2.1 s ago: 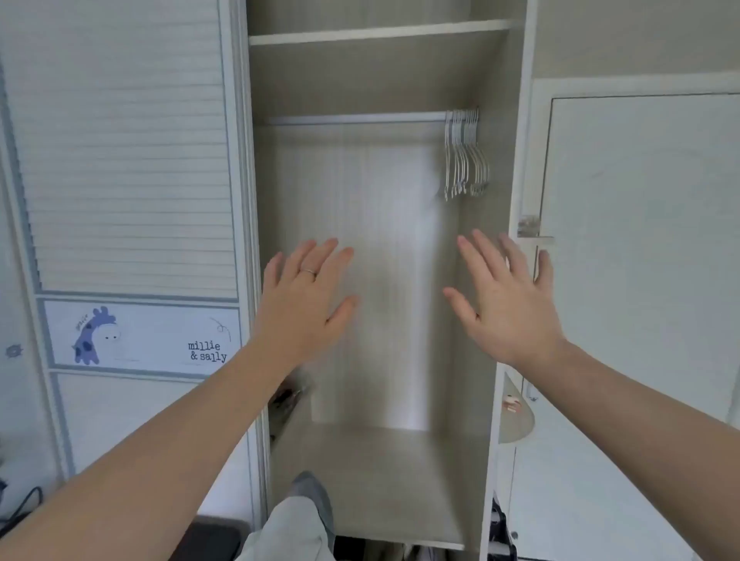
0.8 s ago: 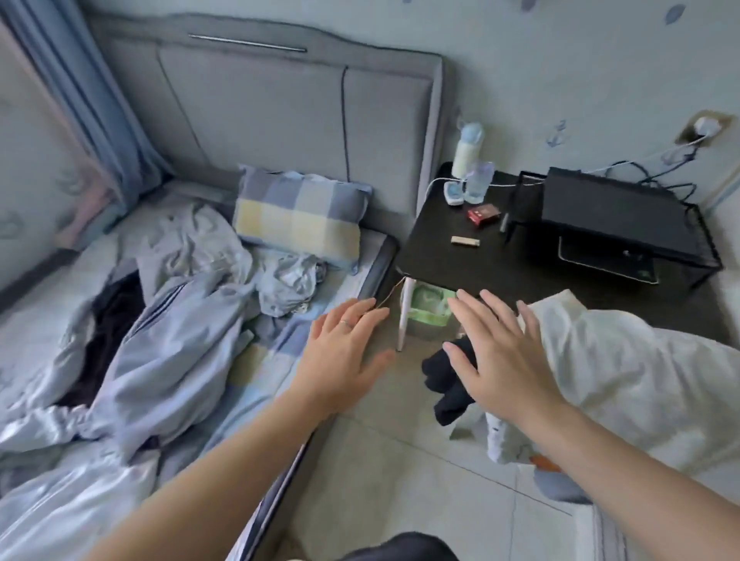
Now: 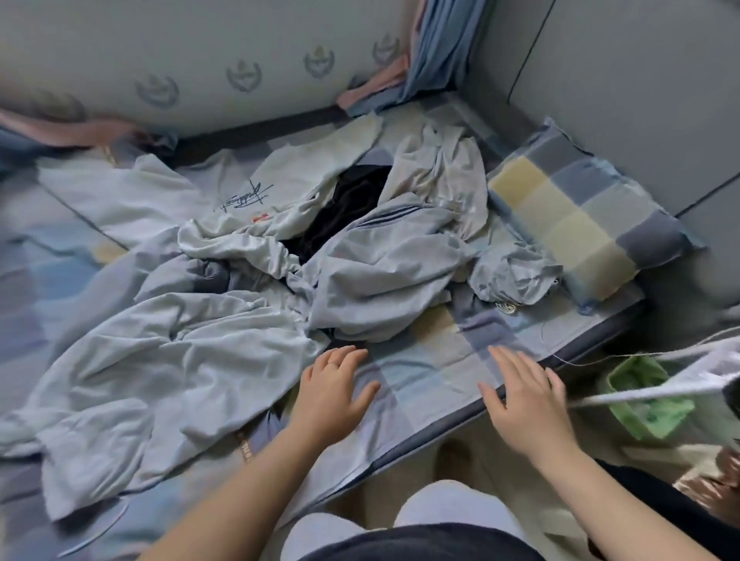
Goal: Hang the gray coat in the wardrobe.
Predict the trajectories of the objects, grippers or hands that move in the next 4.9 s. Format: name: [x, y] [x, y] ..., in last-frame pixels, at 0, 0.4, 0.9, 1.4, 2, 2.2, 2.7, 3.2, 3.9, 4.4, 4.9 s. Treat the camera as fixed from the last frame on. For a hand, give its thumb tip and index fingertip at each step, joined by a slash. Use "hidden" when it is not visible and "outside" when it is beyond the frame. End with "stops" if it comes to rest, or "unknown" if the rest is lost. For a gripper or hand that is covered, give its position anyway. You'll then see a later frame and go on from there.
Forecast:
gray zip-up coat with navy stripes: [382, 268] [382, 268] [382, 268] [380, 271] [398, 302] [395, 294] [395, 316] [378, 305] [438, 291] [407, 329] [459, 280]
left hand: [376, 379]/[365, 348] [360, 361]/[347, 343] [379, 350]/[379, 321] [358, 313]/[361, 306] [442, 306]/[354, 291] [428, 301]/[372, 276] [374, 270]/[374, 269] [345, 239]/[359, 233] [417, 267]/[433, 271] [349, 248]/[365, 245] [428, 258]/[431, 263]
right hand: [483, 383]/[492, 349] [422, 336]/[422, 314] [402, 337]/[398, 303] [400, 279]/[407, 283] [392, 217]/[400, 235] [393, 202]/[390, 215] [427, 329]/[415, 272] [450, 284]/[456, 298] [447, 191]/[435, 183] [450, 307]/[445, 306] [464, 182]/[471, 218]

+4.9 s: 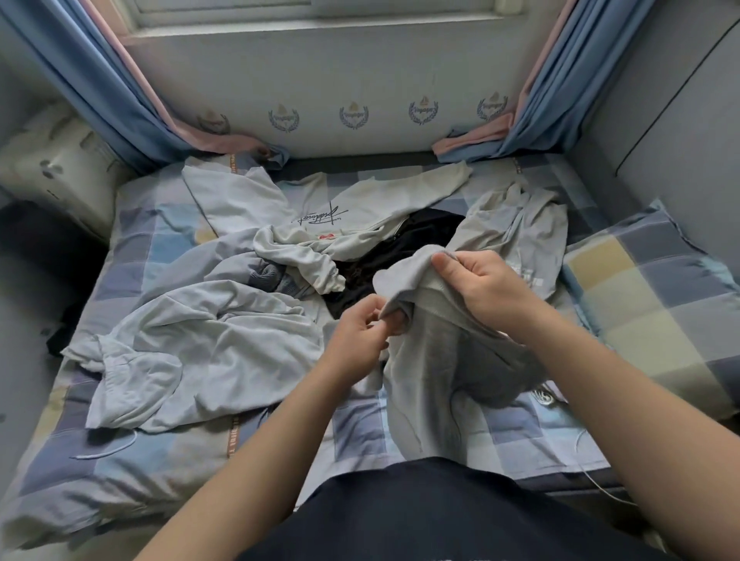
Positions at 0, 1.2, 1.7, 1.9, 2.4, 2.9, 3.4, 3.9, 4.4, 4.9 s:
gray zip-up coat with navy stripes: [445, 347] [409, 339] [409, 343] [393, 354] [392, 360] [424, 346] [386, 363] [391, 369] [442, 410] [431, 379]
left hand: [399, 314]/[398, 319] [366, 282]/[366, 274] [393, 311]/[403, 314] [367, 279]/[389, 278] [336, 250]/[326, 255] [379, 316]/[376, 336] [345, 265]/[365, 259] [366, 326]/[364, 351] [440, 361]/[435, 376] [425, 336]/[438, 338]
right hand: [432, 252]/[444, 288] [443, 292]/[447, 306] [429, 248]/[419, 246] [401, 354]/[413, 317] [429, 335]/[444, 352] [420, 282]/[414, 273] [449, 400]/[439, 394] [470, 331]/[438, 320] [468, 405]/[438, 414] [451, 358]/[487, 308]

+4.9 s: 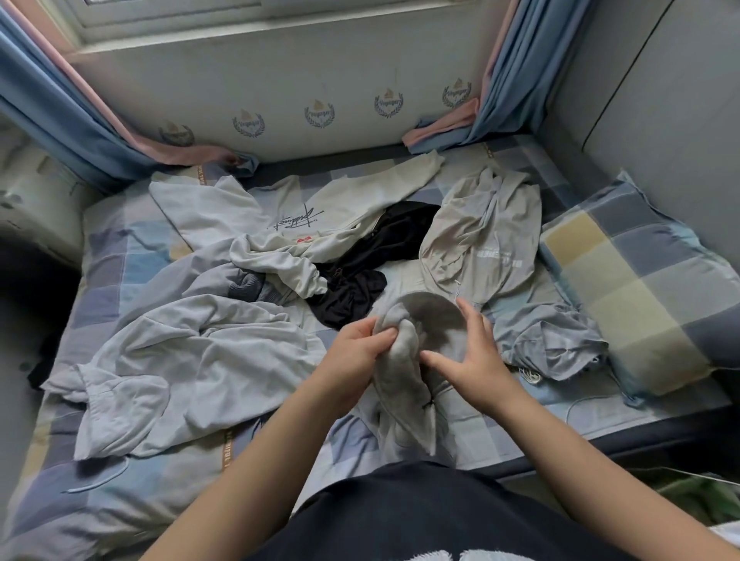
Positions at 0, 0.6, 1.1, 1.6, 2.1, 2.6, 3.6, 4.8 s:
gray zip-up coat with navy stripes: [407, 376] [373, 409] outside outside hidden hidden hidden hidden
left hand: [393, 335]/[407, 335] [319, 344]/[327, 350] [361, 451]/[357, 475] outside unknown
right hand: [421, 354]/[453, 301] [420, 371]/[421, 373] outside unknown

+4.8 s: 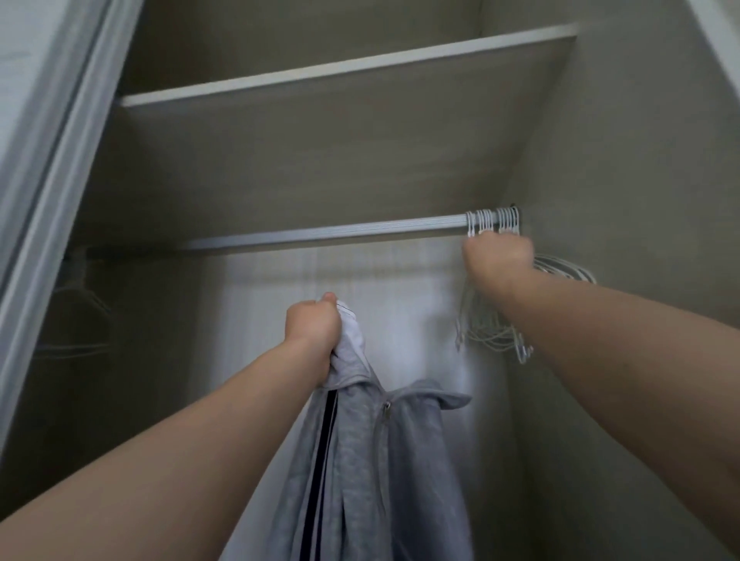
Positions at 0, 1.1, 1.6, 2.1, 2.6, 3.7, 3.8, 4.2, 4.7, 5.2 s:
gray zip-up coat with navy stripes: [370, 451] outside hidden hidden hidden hidden hidden hidden hidden hidden
left hand: [331, 295]/[340, 312] [288, 344]/[306, 375] outside unknown
right hand: [489, 251]/[478, 247] [644, 306]/[617, 328] unknown

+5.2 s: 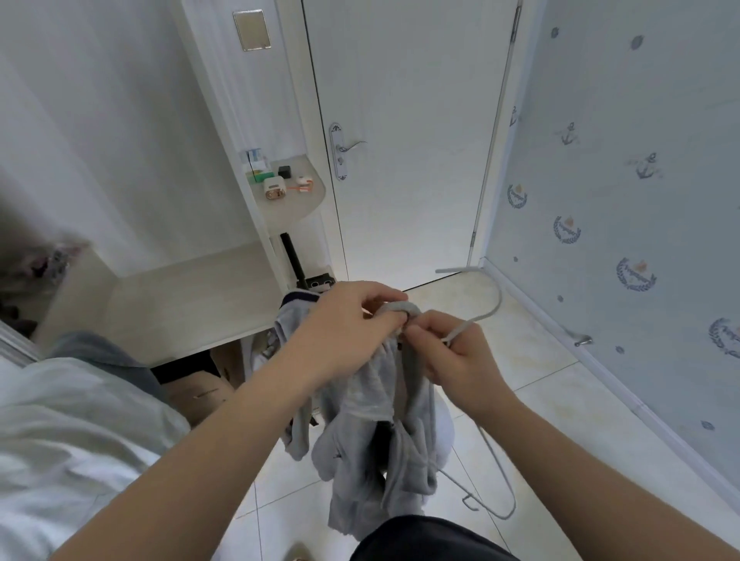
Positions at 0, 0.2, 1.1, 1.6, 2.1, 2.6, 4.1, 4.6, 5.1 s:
gray zip-up coat with navy stripes: [370, 416] [371, 414] [383, 427] [370, 427] [381, 425] [403, 427] [383, 413] [415, 428] [409, 421]
white wire hanger: [439, 382] [452, 362] [400, 307] [360, 302] [353, 353] [398, 342] [412, 345] [401, 338] [387, 314]
left hand: [404, 306]/[414, 298] [406, 324]/[412, 277] [397, 292]/[389, 280] [353, 296]/[353, 288] [336, 340]/[348, 337] [389, 340]/[400, 333] [347, 319]/[340, 329] [345, 338]/[336, 316] [329, 328]/[328, 335]
right hand: [411, 330]/[409, 350] [432, 295]/[426, 313] [476, 322]/[467, 316] [405, 402]/[406, 401] [492, 377]/[497, 367] [420, 346]/[409, 336] [409, 338]/[431, 364] [398, 326]/[412, 350] [465, 336]/[494, 362]

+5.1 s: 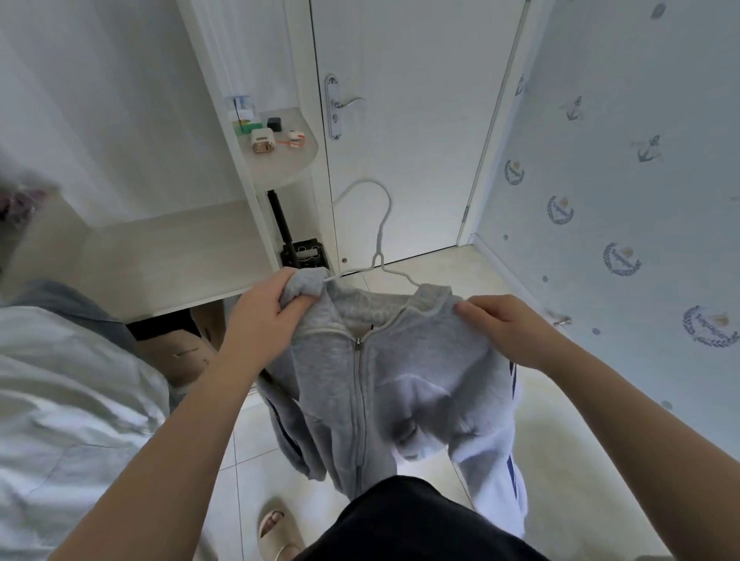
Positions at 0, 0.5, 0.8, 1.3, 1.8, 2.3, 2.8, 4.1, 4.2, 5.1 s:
gray zip-up coat with navy stripes: [393, 387] [354, 364] [334, 369] [295, 321] [142, 143] outside outside outside outside outside
white wire hanger: [377, 278] [333, 263] [325, 264] [235, 161] outside outside outside outside outside outside
left hand: [315, 289]/[314, 296] [286, 265]/[290, 250] [272, 263]/[275, 256] [189, 156]/[199, 158] outside/[9, 18] outside outside outside outside outside
right hand: [456, 305]/[484, 332] [446, 288]/[450, 310] [439, 288]/[427, 283] [337, 192]/[333, 220] outside/[165, 24] outside outside outside outside outside

